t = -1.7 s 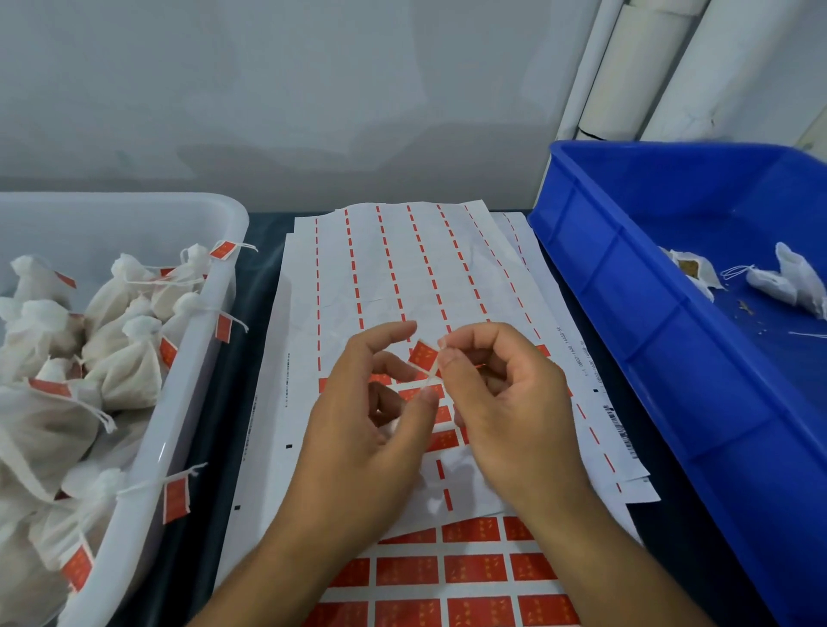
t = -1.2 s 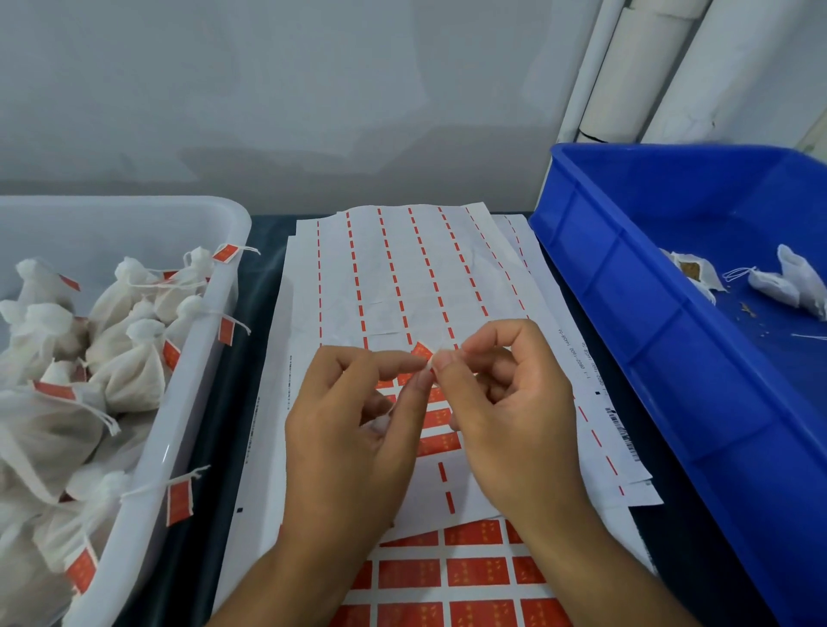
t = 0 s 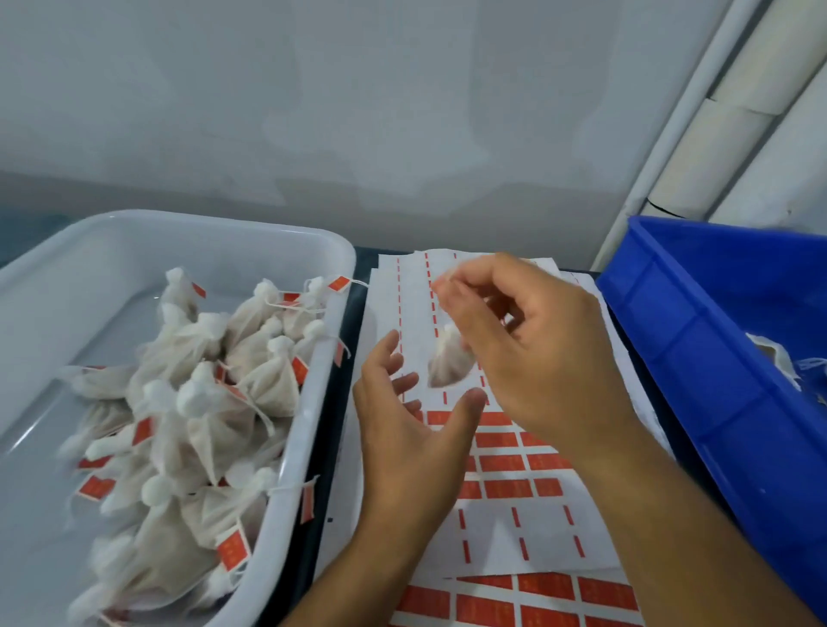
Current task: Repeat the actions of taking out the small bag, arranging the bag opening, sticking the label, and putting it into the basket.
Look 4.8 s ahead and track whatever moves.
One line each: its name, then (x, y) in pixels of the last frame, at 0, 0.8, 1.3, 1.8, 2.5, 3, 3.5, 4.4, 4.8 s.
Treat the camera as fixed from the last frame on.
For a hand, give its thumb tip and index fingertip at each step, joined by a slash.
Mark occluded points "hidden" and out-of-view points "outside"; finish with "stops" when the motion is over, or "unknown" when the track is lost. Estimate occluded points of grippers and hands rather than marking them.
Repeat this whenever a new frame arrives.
small white drawstring bag: (450, 357) (252, 317) stops
small white drawstring bag: hidden hidden hidden hidden hidden outside (719, 240) (492, 463) (513, 481)
left hand: (491, 388)/(403, 326) (452, 388)/(425, 352) (470, 423)/(443, 370) (463, 434)/(440, 383) (464, 427)/(443, 386) (463, 423)/(444, 386) (483, 381)/(469, 351) (487, 405)/(498, 437) (519, 431)/(502, 464)
right hand: (444, 282)/(439, 290) (414, 186)/(431, 139) outside (825, 478)/(825, 420) (811, 453)/(787, 430) (755, 388)/(739, 391) (663, 224)/(654, 218) (492, 422)/(480, 399) (512, 404)/(508, 411)

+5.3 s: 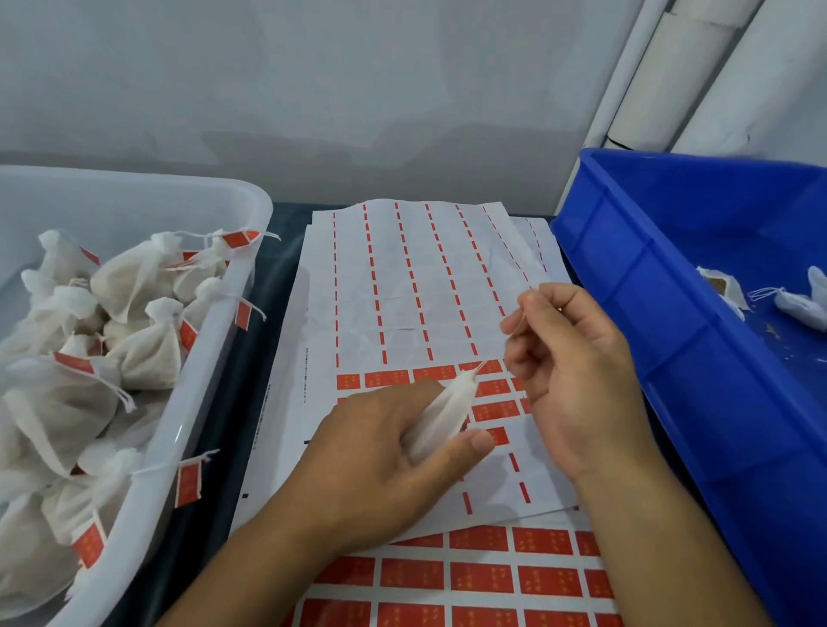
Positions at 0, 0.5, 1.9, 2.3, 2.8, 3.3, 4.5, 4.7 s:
small white drawstring bag: (439, 416) (471, 400) (375, 370) (402, 385) (424, 422) (427, 438) (448, 400) (435, 393)
left hand: (494, 436)/(479, 407) (424, 362)/(458, 400) (373, 330)/(408, 380) (445, 418)/(420, 454) (442, 404)/(442, 469) (417, 361)/(430, 428) (430, 394)/(444, 404) (440, 387)/(446, 394)
right hand: (525, 294)/(512, 312) (498, 310)/(481, 323) (417, 371)/(416, 390) (426, 362)/(422, 365) (422, 389)/(416, 385) (426, 410)/(422, 397) (437, 371)/(432, 376) (441, 360)/(426, 361)

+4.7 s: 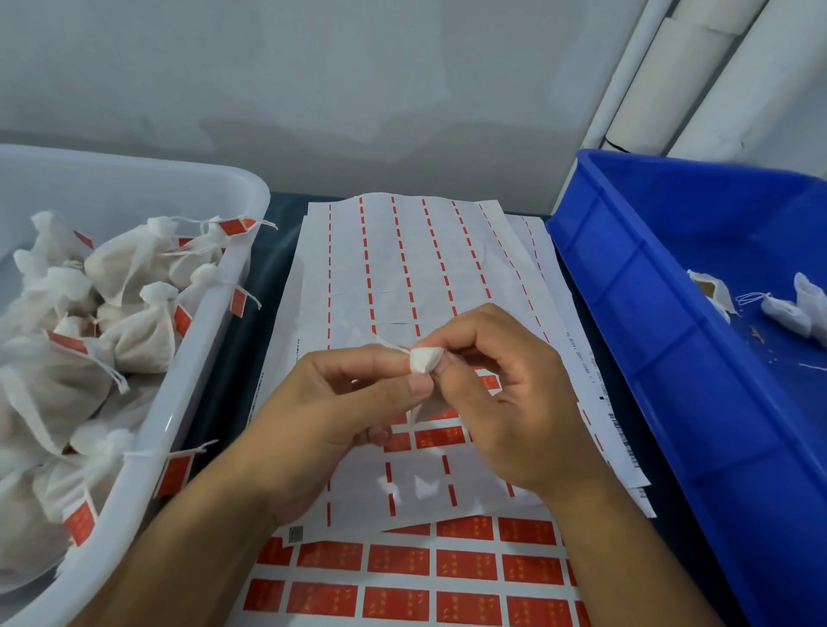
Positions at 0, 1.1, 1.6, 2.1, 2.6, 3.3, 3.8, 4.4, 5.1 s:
small white drawstring bag: (426, 385) (440, 387) (452, 396) (448, 396) (444, 397) (418, 399) (425, 430) (451, 369) (482, 352)
white sheet of red labels, mostly used: (417, 332) (417, 332) (417, 332) (417, 332) (417, 332) (417, 332) (417, 332) (417, 332) (442, 344)
left hand: (432, 378)/(437, 386) (418, 353)/(423, 368) (417, 353)/(426, 366) (422, 375)/(422, 345) (428, 369)/(427, 360) (367, 341)/(378, 370) (363, 333)/(370, 354) (356, 365)/(331, 315) (384, 371)/(309, 285)
right hand: (433, 353)/(419, 354) (442, 340)/(412, 359) (442, 344)/(408, 357) (435, 343)/(411, 354) (426, 343)/(409, 368) (389, 376)/(382, 353) (396, 375)/(387, 365) (452, 329)/(479, 322) (487, 320)/(504, 325)

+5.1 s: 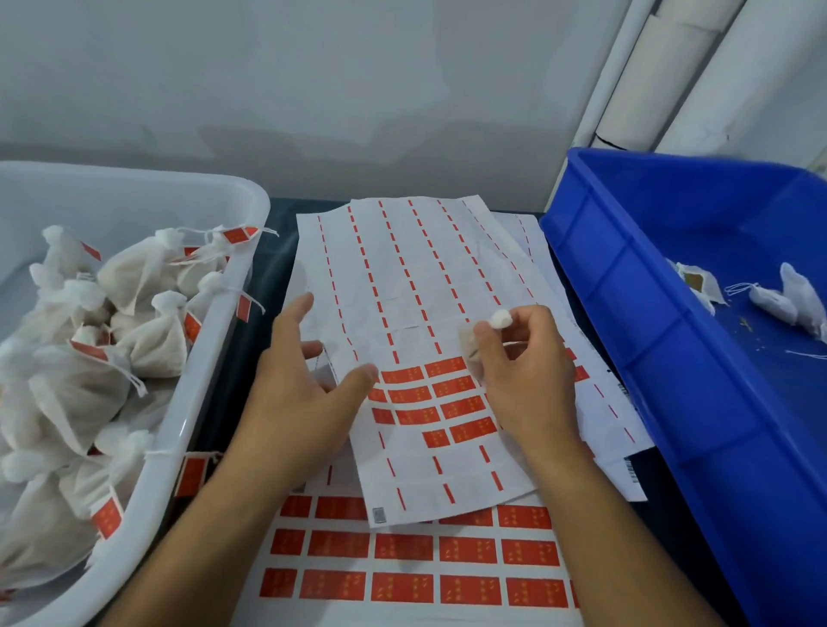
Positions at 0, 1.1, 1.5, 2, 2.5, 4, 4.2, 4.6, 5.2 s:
small white drawstring bag: (478, 344) (473, 329) (474, 326) (468, 330) (468, 330) (468, 330) (468, 330) (468, 330) (483, 340)
red label sticker: hidden hidden hidden hidden (420, 398) (450, 356) (477, 319) (523, 300) (548, 290)
white sheet of red labels, mostly used: (439, 336) (447, 317) (447, 312) (434, 313) (436, 317) (441, 321) (432, 326) (427, 308) (427, 308)
left hand: (385, 363)/(313, 285) (379, 384)/(371, 375) (401, 396)/(389, 365) (402, 380)/(389, 340) (419, 382)/(396, 331) (390, 406)/(352, 302) (380, 406)/(345, 339) (394, 409)/(358, 318) (501, 334)/(489, 306)
right hand: (482, 313)/(498, 318) (461, 323)/(481, 318) (464, 329)/(499, 299) (406, 400)/(411, 378) (413, 388)/(415, 405) (469, 334)/(457, 354) (494, 324)/(482, 338) (522, 300)/(528, 311) (547, 296)/(558, 305)

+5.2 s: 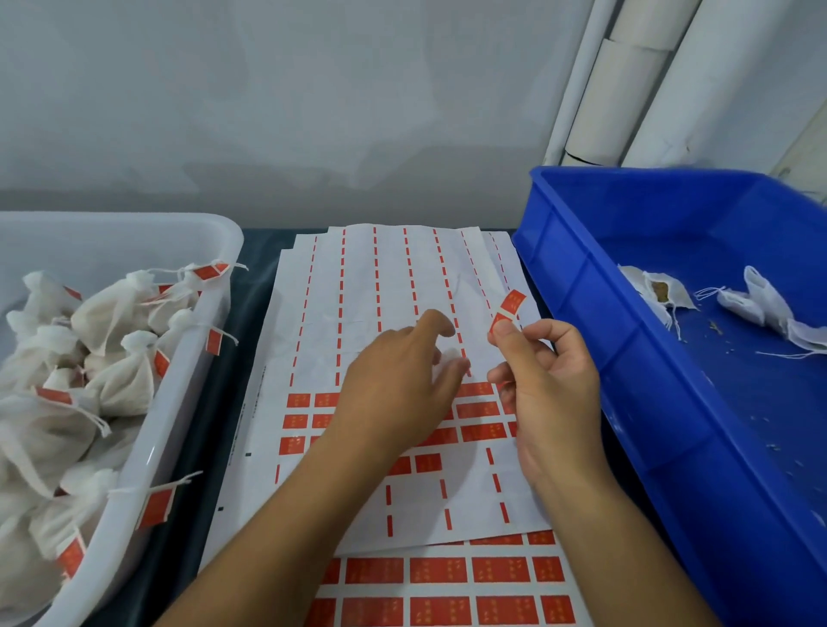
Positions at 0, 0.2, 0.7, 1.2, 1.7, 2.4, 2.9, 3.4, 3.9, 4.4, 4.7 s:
small white drawstring bag: (446, 363) (443, 368) (400, 423) (394, 440) (391, 441) (395, 442) (392, 434) (376, 375) (377, 369) (376, 369) hidden
red label sticker: (507, 312) (507, 312) (465, 330) (419, 367) (407, 370) (400, 372) (388, 361) (404, 337) (412, 334) hidden hidden
left hand: (468, 356)/(456, 328) (461, 354)/(472, 347) (410, 369)/(420, 359) (404, 383)/(412, 353) (402, 374)/(413, 355) (400, 369)/(393, 326) (387, 353)/(375, 312) (401, 333)/(373, 301) (398, 339)/(396, 327) (395, 337)/(393, 335) (393, 331)/(391, 340)
right hand: (505, 318)/(518, 325) (506, 319)/(520, 322) (476, 331)/(478, 328) (428, 363)/(445, 358) (417, 371)/(439, 369) (408, 371)/(406, 358) (389, 349)/(387, 351) (413, 325)/(402, 333) (414, 323)/(406, 330) (407, 322)/(412, 306) (406, 325)/(400, 312)

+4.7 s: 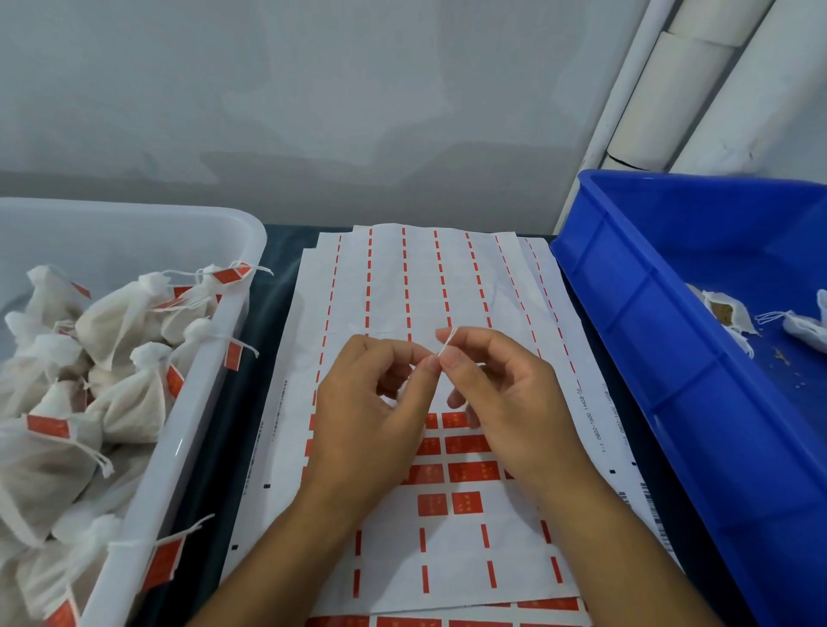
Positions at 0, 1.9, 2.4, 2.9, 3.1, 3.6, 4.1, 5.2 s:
white sheet of red labels, mostly used: (426, 340) (426, 340) (426, 340) (426, 340) (427, 348) (429, 362) (430, 370) (430, 370)
right hand: (454, 349)/(444, 332) (63, 280)/(62, 278) (587, 160)/(591, 157) unknown

